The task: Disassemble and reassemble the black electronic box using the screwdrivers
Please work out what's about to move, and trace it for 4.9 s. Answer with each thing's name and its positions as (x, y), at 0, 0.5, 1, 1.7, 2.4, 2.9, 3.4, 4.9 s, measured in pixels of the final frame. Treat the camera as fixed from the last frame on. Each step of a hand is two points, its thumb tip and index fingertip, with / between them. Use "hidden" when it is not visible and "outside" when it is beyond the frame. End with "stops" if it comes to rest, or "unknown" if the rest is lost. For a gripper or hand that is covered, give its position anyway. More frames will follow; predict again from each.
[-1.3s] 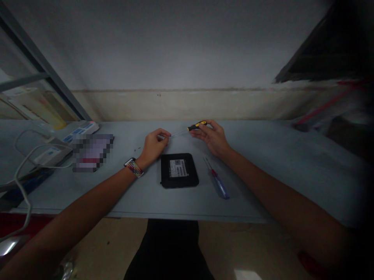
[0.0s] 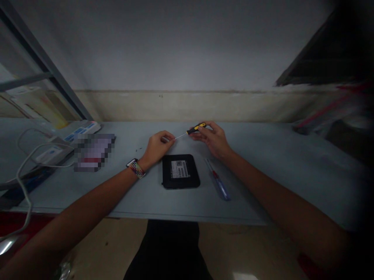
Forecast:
yellow and black screwdriver: (193, 130) (195, 127) (185, 127) (177, 133) (177, 134) (176, 135) (174, 138) (176, 135)
tiny dark screw: (175, 139) (178, 141) (175, 152) hidden hidden hidden hidden hidden
left hand: (175, 139)/(174, 139) (178, 140)/(178, 141) (177, 143)/(180, 146) (177, 153)/(184, 156) (178, 153)/(184, 155) (178, 153)/(184, 156) (179, 152)/(184, 155) (177, 182)/(184, 146)
right hand: (197, 127)/(200, 126) (202, 120)/(201, 120) (187, 115)/(184, 112) (178, 124)/(175, 120) (176, 127)/(173, 122) (177, 128)/(175, 124) (171, 134)/(177, 130) (170, 125)/(179, 123)

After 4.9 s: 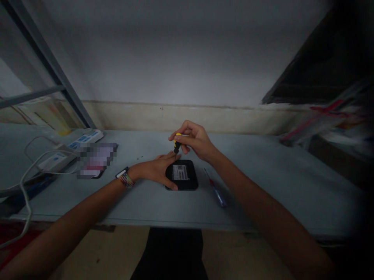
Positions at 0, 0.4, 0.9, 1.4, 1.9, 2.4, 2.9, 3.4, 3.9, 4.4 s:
yellow and black screwdriver: (176, 146) (178, 139) (180, 138) (179, 142) stops
left hand: (176, 190)/(183, 155) (179, 183)/(183, 149) (184, 176)/(184, 151) (182, 175)/(185, 154) stops
right hand: (172, 137)/(180, 135) (178, 128)/(175, 129) (181, 126)/(175, 127) (179, 134)/(177, 131) (176, 136)/(182, 131) (178, 134)/(183, 130) (178, 131)/(179, 132) (178, 130)/(176, 132) (177, 130)/(173, 128) (174, 134)/(180, 130)

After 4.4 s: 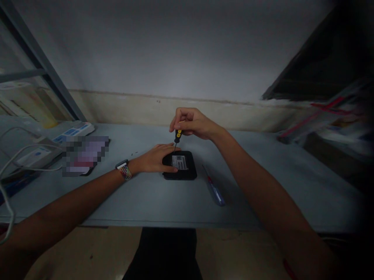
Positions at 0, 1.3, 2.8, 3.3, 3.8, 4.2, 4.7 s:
right hand: (172, 127)/(178, 124) (173, 128)/(176, 123) (177, 124)/(182, 123) (176, 127)/(182, 123) (174, 126)/(178, 124) (172, 126)/(169, 125) (170, 136)/(168, 132)

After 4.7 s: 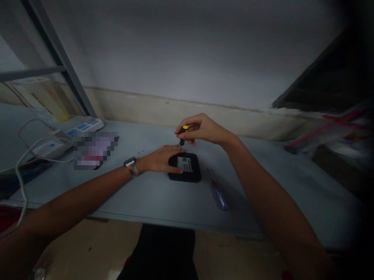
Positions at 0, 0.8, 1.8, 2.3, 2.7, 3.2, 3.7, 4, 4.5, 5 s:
yellow and black screwdriver: (183, 138) (155, 142) (205, 137) (201, 141) stops
tiny dark screw: (144, 150) (144, 150) (180, 140) (177, 146) stops
left hand: (182, 174)/(188, 153) (183, 173)/(188, 156) (179, 152)/(182, 151) (179, 150)/(176, 147) (178, 148)/(174, 145) stops
right hand: (178, 138)/(177, 134) (154, 144)/(151, 136) (217, 134)/(214, 130) (211, 137)/(208, 134) (211, 137)/(208, 134) (211, 138)/(208, 134) (212, 137)/(208, 134) (211, 138)/(207, 134) (210, 138)/(211, 136) (210, 138)/(211, 136)

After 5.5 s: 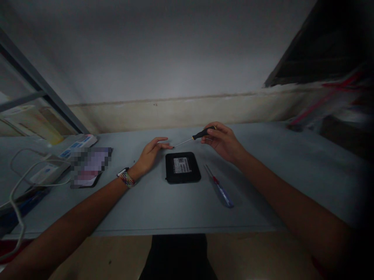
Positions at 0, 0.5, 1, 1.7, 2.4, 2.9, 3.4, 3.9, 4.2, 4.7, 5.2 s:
yellow and black screwdriver: (198, 135) (208, 135) (210, 140) (210, 143) (208, 145) (207, 147) (205, 153) (207, 149) (206, 151) (202, 154) (202, 155)
tiny dark screw: (174, 147) (188, 156) (193, 167) (196, 172) (194, 173) (195, 174) hidden hidden hidden hidden hidden
left hand: (164, 142)/(168, 140) (169, 150)/(168, 135) (168, 151)/(170, 135) (170, 156)/(175, 144) (172, 158)/(176, 149) (172, 158)/(176, 149) (172, 158)/(176, 150) (173, 158)/(176, 151) (174, 159)/(177, 150) (180, 187)/(189, 164) (180, 186)/(189, 164)
right hand: (206, 131)/(208, 129) (214, 126)/(214, 123) (214, 129)/(211, 126) (213, 134)/(209, 129) (211, 136)/(208, 131) (209, 138)/(206, 132) (206, 149)/(202, 139) (208, 143)/(205, 134) (204, 147)/(202, 137) (202, 151)/(199, 139) (201, 155)/(201, 142)

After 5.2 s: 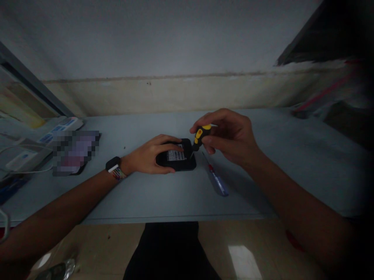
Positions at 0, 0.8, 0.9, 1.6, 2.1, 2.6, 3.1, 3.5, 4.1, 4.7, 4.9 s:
yellow and black screwdriver: (199, 140) (201, 143) (200, 141) (201, 140) (200, 143) (198, 144) (197, 143) (199, 144) (196, 143) (189, 132) (189, 128)
left hand: (174, 174)/(184, 151) (175, 173)/(185, 151) (175, 173)/(184, 151) (175, 173)/(184, 150) (176, 173)/(184, 151) (176, 172)/(184, 151) (177, 172)/(185, 151) (177, 173)/(185, 150) (177, 171)/(185, 150) (175, 164)/(182, 146) (174, 159)/(180, 142)
right hand: (198, 140)/(198, 125) (201, 132)/(211, 126) (206, 126)/(203, 121) (212, 117)/(205, 122) (209, 128)/(211, 125) (203, 132)/(213, 129) (206, 126)/(204, 126) (203, 128)/(207, 126) (198, 122)/(205, 122) (187, 122)/(196, 114) (190, 112)/(186, 113)

